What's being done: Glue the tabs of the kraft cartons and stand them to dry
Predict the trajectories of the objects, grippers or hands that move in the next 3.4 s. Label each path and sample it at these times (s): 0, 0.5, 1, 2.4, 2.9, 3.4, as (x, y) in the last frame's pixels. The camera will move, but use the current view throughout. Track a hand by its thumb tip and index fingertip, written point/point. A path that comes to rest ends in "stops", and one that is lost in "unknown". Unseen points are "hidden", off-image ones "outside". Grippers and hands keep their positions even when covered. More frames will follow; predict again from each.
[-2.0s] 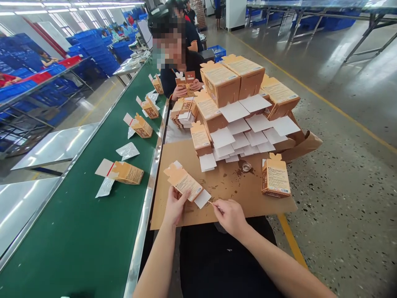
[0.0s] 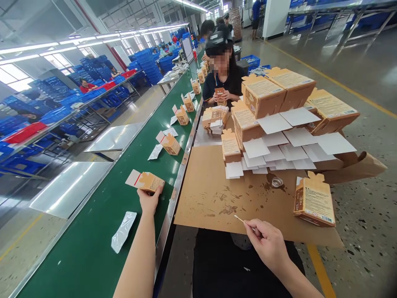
thin white glue swab: (242, 220) (270, 212) hidden (249, 224) (253, 220) (259, 220)
kraft carton with white flaps: (148, 182) (174, 144) stops
kraft carton with white flaps: hidden hidden hidden (214, 201) (185, 199) (147, 197)
left hand: (162, 186)/(144, 186) (206, 151)/(204, 154) unknown
right hand: (247, 223)/(245, 233) (276, 214)/(272, 221) (277, 182)/(278, 188) (254, 225)/(250, 235) (259, 224)/(254, 232) (265, 222)/(259, 231)

